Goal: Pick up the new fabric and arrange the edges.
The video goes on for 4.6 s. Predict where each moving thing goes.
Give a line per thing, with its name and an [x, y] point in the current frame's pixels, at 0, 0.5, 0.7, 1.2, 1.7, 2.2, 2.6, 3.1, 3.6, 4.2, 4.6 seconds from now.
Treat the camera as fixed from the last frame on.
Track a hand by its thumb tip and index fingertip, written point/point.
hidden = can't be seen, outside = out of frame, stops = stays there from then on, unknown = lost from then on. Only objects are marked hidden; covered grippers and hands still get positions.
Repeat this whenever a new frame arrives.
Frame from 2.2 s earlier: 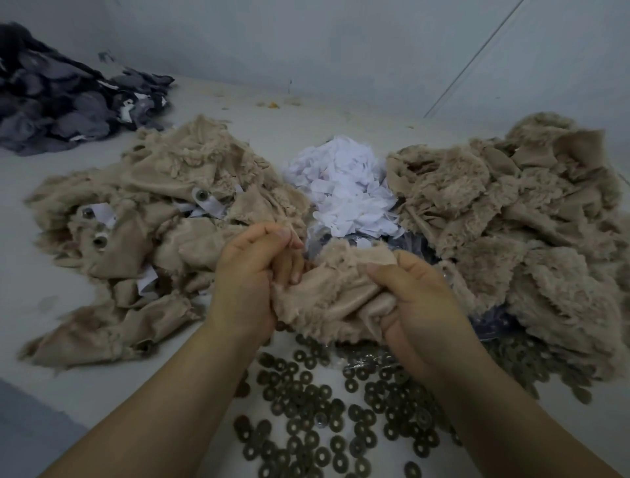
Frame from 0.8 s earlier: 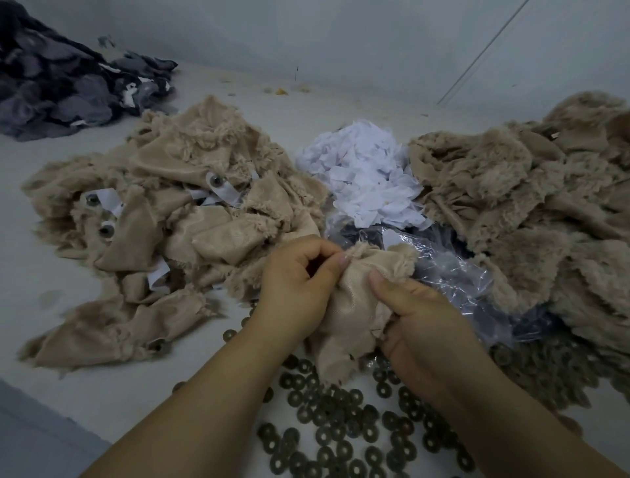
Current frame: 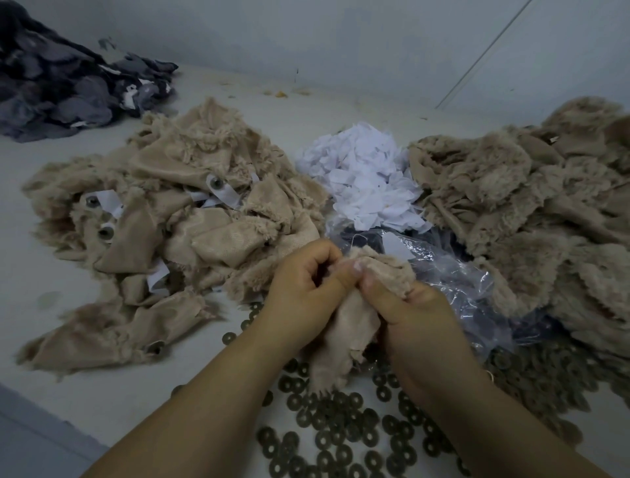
beige plush fabric piece: [352, 317] [357, 320] [356, 321] [357, 326] [357, 327] [353, 317] [364, 320] [365, 318] [368, 324] [369, 330] [357, 327]
left hand: [355, 257]/[339, 283] [349, 253]/[336, 291] [348, 253]/[334, 290] [348, 253]/[337, 288] [347, 255]/[334, 290] [343, 240]/[337, 280] [350, 257]/[345, 283] [350, 260]/[346, 286] [360, 263]/[346, 292] stops
right hand: [367, 272]/[346, 267] [369, 267]/[342, 269] [358, 275]/[336, 272] [361, 277]/[331, 271] [363, 284]/[332, 281] [357, 284]/[335, 280] [376, 273]/[352, 271] [386, 262]/[349, 271] [364, 275]/[341, 278] [367, 278]/[333, 282] [351, 281]/[340, 283]

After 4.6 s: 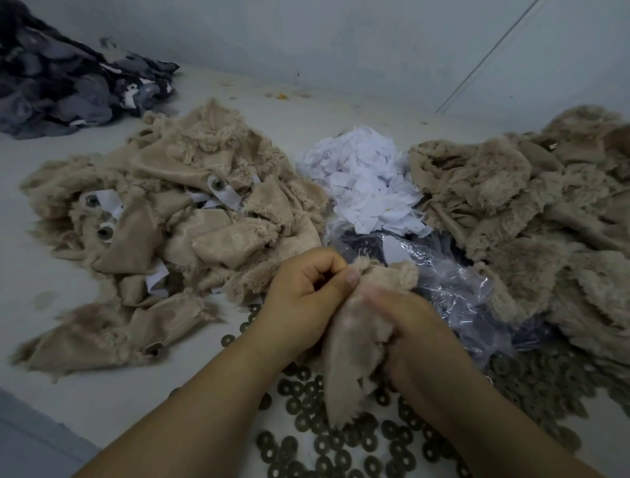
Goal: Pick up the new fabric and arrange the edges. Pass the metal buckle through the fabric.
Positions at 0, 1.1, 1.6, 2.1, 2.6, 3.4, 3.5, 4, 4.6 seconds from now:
beige plush fabric piece: [357, 330] [355, 312] [360, 312] [363, 314] [359, 314] [360, 318] [361, 313] [368, 314] [367, 319]
brown furry fabric piece: [524, 277] [524, 277] [524, 277] [524, 277] [524, 277] [524, 277] [524, 277] [513, 275] [557, 288]
left hand: [357, 270]/[349, 291] [355, 263]/[339, 295] [347, 260]/[333, 296] [353, 260]/[347, 289] [357, 270]/[352, 289] [362, 268]/[355, 290] [358, 269]/[355, 289] [364, 272]/[360, 293] [365, 275]/[363, 296]
right hand: [353, 284]/[340, 286] [369, 278]/[345, 266] [371, 289]/[345, 281] [366, 276]/[337, 273] [376, 276]/[353, 272] [380, 263]/[365, 291] [411, 241]/[421, 289] [514, 270]/[514, 279] [558, 308]/[578, 316]

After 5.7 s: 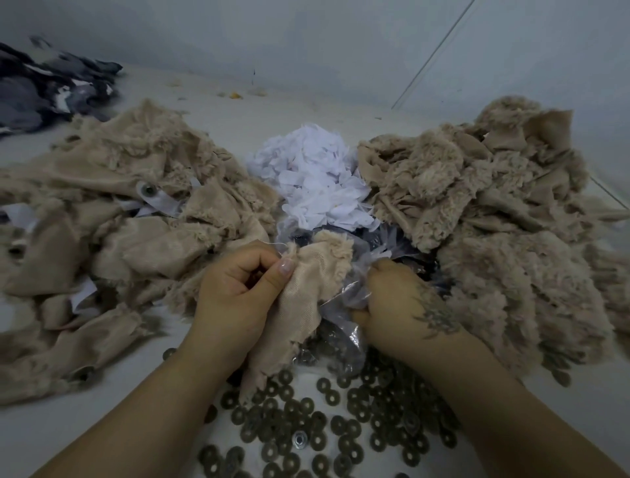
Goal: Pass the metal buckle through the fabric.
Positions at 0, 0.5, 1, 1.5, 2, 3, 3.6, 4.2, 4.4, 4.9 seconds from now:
beige plush fabric piece: [295, 306] [306, 305] [306, 305] [300, 310] [310, 313] [313, 317] [312, 320] [303, 328] [306, 315] [331, 273]
clear plastic bag of dark parts: [349, 301] [363, 301] [373, 302] [389, 273] stops
small dark metal stud: hidden hidden hidden hidden hidden hidden [312, 283] [304, 287] [324, 267] [349, 250]
left hand: [289, 261]/[289, 281] [296, 266]/[295, 284] [300, 265]/[295, 287] [297, 264]/[295, 283] [308, 269]/[304, 285] [316, 285]/[302, 290] [302, 274]/[294, 288] [299, 276]/[305, 285] [289, 264]/[297, 268] [318, 309]/[334, 316]

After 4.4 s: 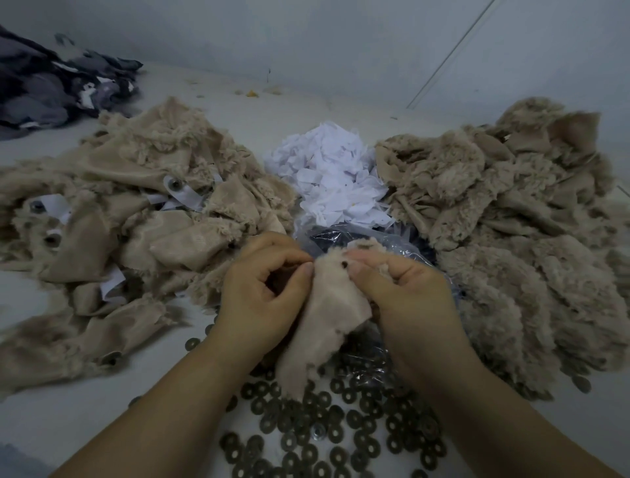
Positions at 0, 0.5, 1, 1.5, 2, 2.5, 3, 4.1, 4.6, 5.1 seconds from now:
beige plush fabric piece: [327, 310] [351, 270] [346, 287] [343, 292] [348, 291] [362, 307] [364, 312] [363, 318] [363, 320] [360, 322]
small dark metal stud: [345, 264] [369, 248] [378, 253] [374, 260] [379, 258] hidden hidden hidden hidden hidden
left hand: [311, 260]/[319, 264] [339, 305]/[355, 312] [442, 420]/[444, 385] [442, 395]/[447, 382] [443, 396]/[443, 404] [357, 265]/[365, 263] [380, 271]/[380, 258] [374, 274]/[372, 271] [371, 281]/[368, 278] [373, 287]/[368, 284]
right hand: [351, 264]/[343, 257] [375, 245]/[372, 237] [382, 248]/[382, 249] [377, 254]/[377, 253] [384, 257]/[382, 256] [364, 261]/[362, 254] [369, 258]/[359, 259] [368, 263]/[359, 265] [365, 267]/[357, 271] [364, 274]/[349, 268]

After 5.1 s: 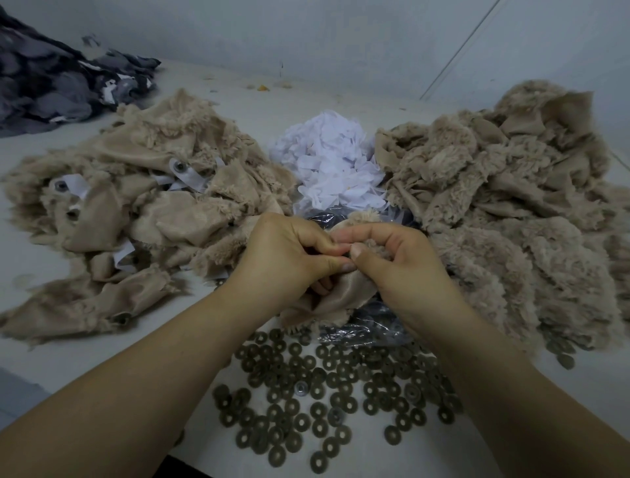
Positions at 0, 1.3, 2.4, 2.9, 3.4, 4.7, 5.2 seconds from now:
beige plush fabric piece: [342, 291] [348, 275] [336, 264] [299, 245] [314, 256] [320, 259] [319, 260]
small dark metal stud: hidden [359, 217] hidden hidden [322, 215] [328, 218] [334, 218]
left hand: [354, 259]/[349, 255] [346, 242]/[334, 241] [311, 221]/[312, 234] [273, 199]/[280, 216] [291, 216]/[296, 232] [297, 217]/[303, 234] [306, 216]/[313, 229]
right hand: [348, 248]/[332, 241] [365, 230]/[357, 215] [371, 219]/[373, 216] [352, 268]/[348, 266] [356, 269]/[353, 259] [361, 256]/[370, 262] [333, 263]/[335, 258]

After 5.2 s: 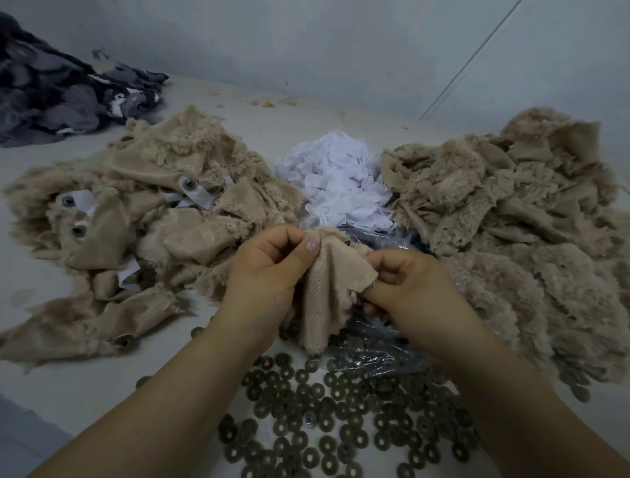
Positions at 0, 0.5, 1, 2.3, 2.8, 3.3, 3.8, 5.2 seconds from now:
beige plush fabric piece: [330, 284] [351, 295] [360, 298] [355, 308] [352, 305] [357, 291] [354, 289] [354, 297]
small dark metal stud: [345, 241] [352, 240] [358, 240] [354, 243] [352, 242] hidden hidden [352, 241]
left hand: [318, 239]/[324, 253] [338, 253]/[341, 259] [342, 263]/[342, 263] [332, 252]/[337, 272] [329, 252]/[329, 271] [322, 243]/[335, 259] [345, 253]/[345, 265] [342, 264]/[343, 260]
right hand: [343, 286]/[346, 282] [346, 271]/[335, 258] [351, 273]/[348, 264] [348, 271]/[345, 262] [349, 270]/[349, 263] [373, 284]/[360, 279] [350, 269]/[351, 251] [349, 272]/[345, 265]

